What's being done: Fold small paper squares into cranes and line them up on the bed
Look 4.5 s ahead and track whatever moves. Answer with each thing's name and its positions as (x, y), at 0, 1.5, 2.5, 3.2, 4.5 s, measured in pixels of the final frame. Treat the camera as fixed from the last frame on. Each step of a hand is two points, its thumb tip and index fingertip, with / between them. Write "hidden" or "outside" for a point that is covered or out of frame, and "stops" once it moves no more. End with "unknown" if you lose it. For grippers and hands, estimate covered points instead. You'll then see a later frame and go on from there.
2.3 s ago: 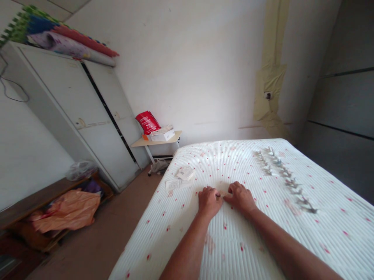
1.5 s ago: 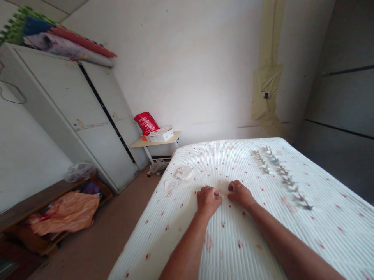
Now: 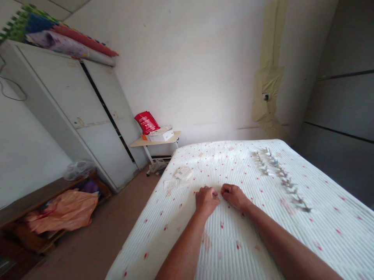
left hand: (215, 198)/(216, 196) (212, 199)/(210, 198) (211, 201)/(210, 199) (208, 200)/(210, 199) (215, 199)/(214, 201)
right hand: (226, 194)/(223, 197) (223, 197)/(223, 197) (227, 198)/(223, 196) (234, 196)/(229, 195) (234, 193)/(231, 194)

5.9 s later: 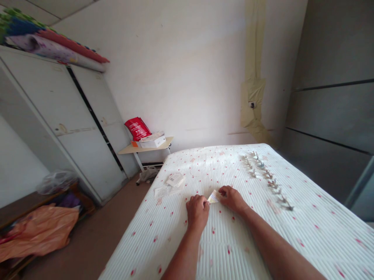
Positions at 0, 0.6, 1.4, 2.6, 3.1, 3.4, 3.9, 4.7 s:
small patterned paper square: (213, 197) (211, 195) (209, 199) (205, 204) (208, 203) (208, 204) (210, 207) (208, 201)
left hand: (206, 203)/(206, 205) (203, 199)/(205, 197) (204, 199)/(203, 196) (197, 200)/(198, 193) (199, 200)/(198, 190) (201, 200)/(197, 189) (202, 203)/(201, 191) (202, 203)/(206, 202)
right hand: (223, 198)/(219, 195) (219, 196)/(217, 199) (218, 200)/(214, 201) (209, 210)/(204, 201) (211, 197)/(208, 198) (211, 198)/(209, 191) (216, 201)/(210, 198) (212, 197)/(212, 201)

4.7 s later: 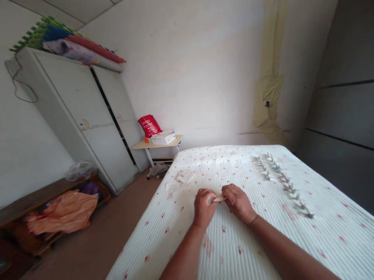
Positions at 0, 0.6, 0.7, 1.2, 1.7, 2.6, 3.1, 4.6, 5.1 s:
small patterned paper square: (219, 199) (222, 209) (222, 209) (220, 206) stops
left hand: (213, 200)/(217, 200) (217, 215)/(219, 217) (216, 217)/(220, 218) (214, 207)/(214, 212) (214, 206)/(213, 208) (214, 205)/(213, 207) (215, 205)/(215, 205) (218, 209)/(214, 208) (218, 209)/(214, 207)
right hand: (224, 195)/(224, 199) (228, 215)/(227, 217) (229, 215)/(226, 215) (228, 202)/(231, 210) (229, 203)/(231, 207) (229, 201)/(230, 204) (230, 202)/(229, 200) (226, 207)/(228, 204) (232, 207)/(228, 204)

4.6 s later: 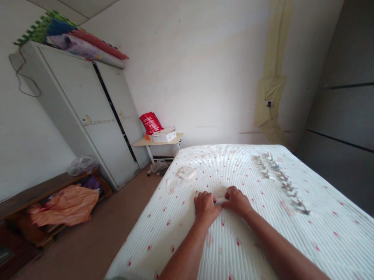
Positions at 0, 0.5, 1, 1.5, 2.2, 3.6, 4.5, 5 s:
left hand: (218, 205)/(214, 203) (218, 205)/(214, 203) (216, 205)/(214, 203) (217, 205)/(214, 203) (206, 207)/(208, 203) (217, 205)/(215, 201) (217, 206)/(214, 201) (207, 206)/(215, 201)
right hand: (226, 203)/(228, 200) (231, 203)/(228, 200) (238, 197)/(230, 195) (228, 204)/(222, 205) (229, 206)/(222, 205) (227, 197)/(226, 197) (225, 201)/(224, 198) (235, 203)/(226, 199)

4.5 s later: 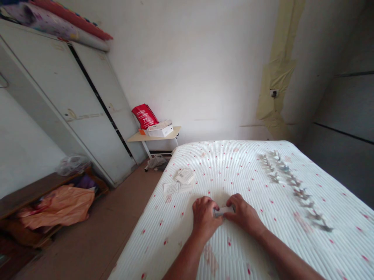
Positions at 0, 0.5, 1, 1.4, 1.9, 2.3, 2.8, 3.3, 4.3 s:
left hand: (222, 217)/(218, 211) (210, 217)/(218, 212) (222, 221)/(220, 209) (218, 219)/(220, 208) (216, 219)/(219, 210) (216, 219)/(220, 211) (215, 219)/(220, 212) (217, 210)/(216, 212) (214, 208)/(212, 196)
right hand: (230, 212)/(229, 207) (241, 214)/(231, 208) (239, 218)/(228, 209) (241, 218)/(230, 210) (239, 216)/(227, 209) (237, 215)/(232, 216) (234, 212)/(234, 216) (230, 214)/(229, 218) (231, 213)/(227, 209)

